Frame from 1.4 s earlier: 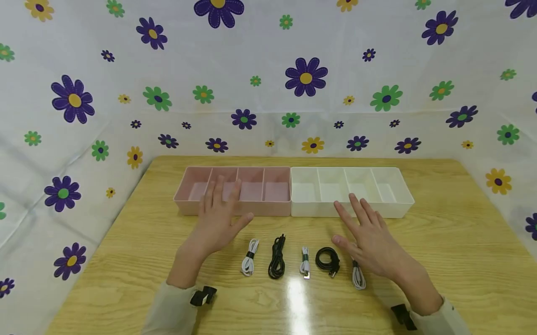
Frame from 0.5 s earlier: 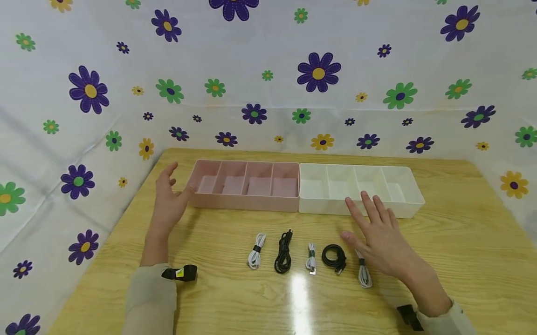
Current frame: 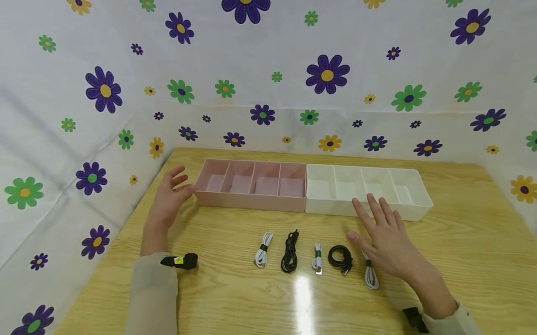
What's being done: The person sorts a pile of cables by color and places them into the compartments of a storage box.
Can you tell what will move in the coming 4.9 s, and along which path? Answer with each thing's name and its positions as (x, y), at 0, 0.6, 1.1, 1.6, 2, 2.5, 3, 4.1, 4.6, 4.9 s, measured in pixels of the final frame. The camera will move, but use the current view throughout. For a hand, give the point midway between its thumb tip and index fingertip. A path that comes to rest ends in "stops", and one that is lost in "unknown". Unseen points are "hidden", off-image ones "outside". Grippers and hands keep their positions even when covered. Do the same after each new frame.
left hand: (186, 175) (195, 179) stops

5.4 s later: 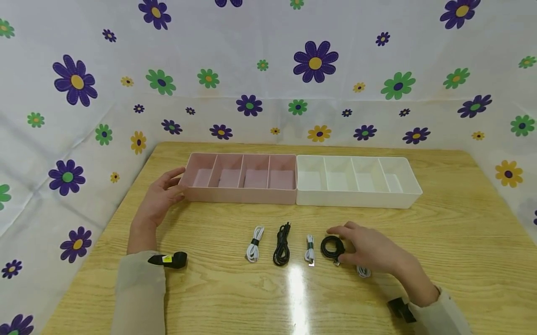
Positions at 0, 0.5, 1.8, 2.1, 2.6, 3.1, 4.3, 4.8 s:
round coiled black cable: (332, 248) (334, 249) (330, 259) (330, 258) (331, 258) (330, 254) (326, 244) (323, 230)
right hand: (320, 240) (322, 245) (317, 254) (316, 251) (319, 247) (318, 244) (314, 232) (312, 219)

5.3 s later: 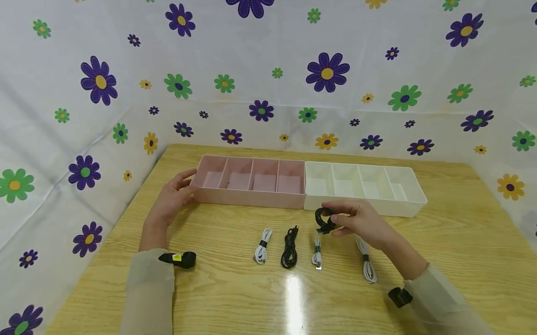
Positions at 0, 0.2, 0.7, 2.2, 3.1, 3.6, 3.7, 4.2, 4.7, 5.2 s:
round coiled black cable: (326, 220) (322, 209) (314, 191) (294, 175) (288, 174) stops
right hand: (314, 209) (313, 200) (305, 185) (286, 167) (278, 167) (274, 164) (275, 162) (272, 168) (274, 167) (276, 161)

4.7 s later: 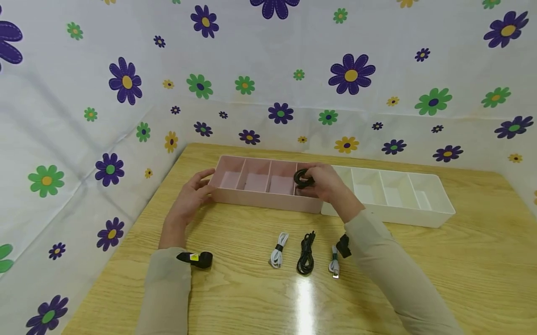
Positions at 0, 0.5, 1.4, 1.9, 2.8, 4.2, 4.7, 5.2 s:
right hand: (292, 169) (294, 164) (293, 164) (292, 162) (291, 163) (299, 160) stops

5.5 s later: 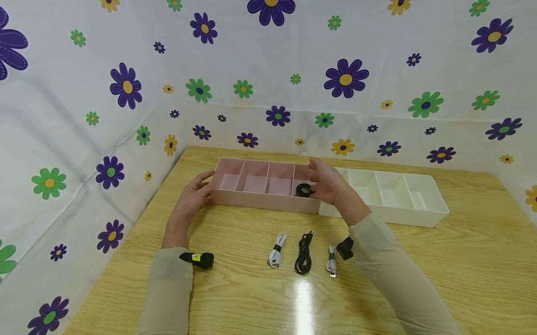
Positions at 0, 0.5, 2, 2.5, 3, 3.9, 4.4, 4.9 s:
right hand: (299, 162) (299, 162) (316, 164) (318, 166) (323, 171) (327, 181) (327, 187) (322, 195)

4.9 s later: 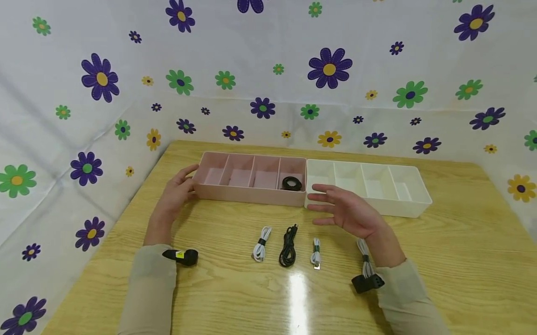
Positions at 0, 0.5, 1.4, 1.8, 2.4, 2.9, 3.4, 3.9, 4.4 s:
right hand: (307, 189) (305, 191) (306, 193) (307, 193) (306, 193) (305, 194) (305, 195) (301, 199) (298, 203)

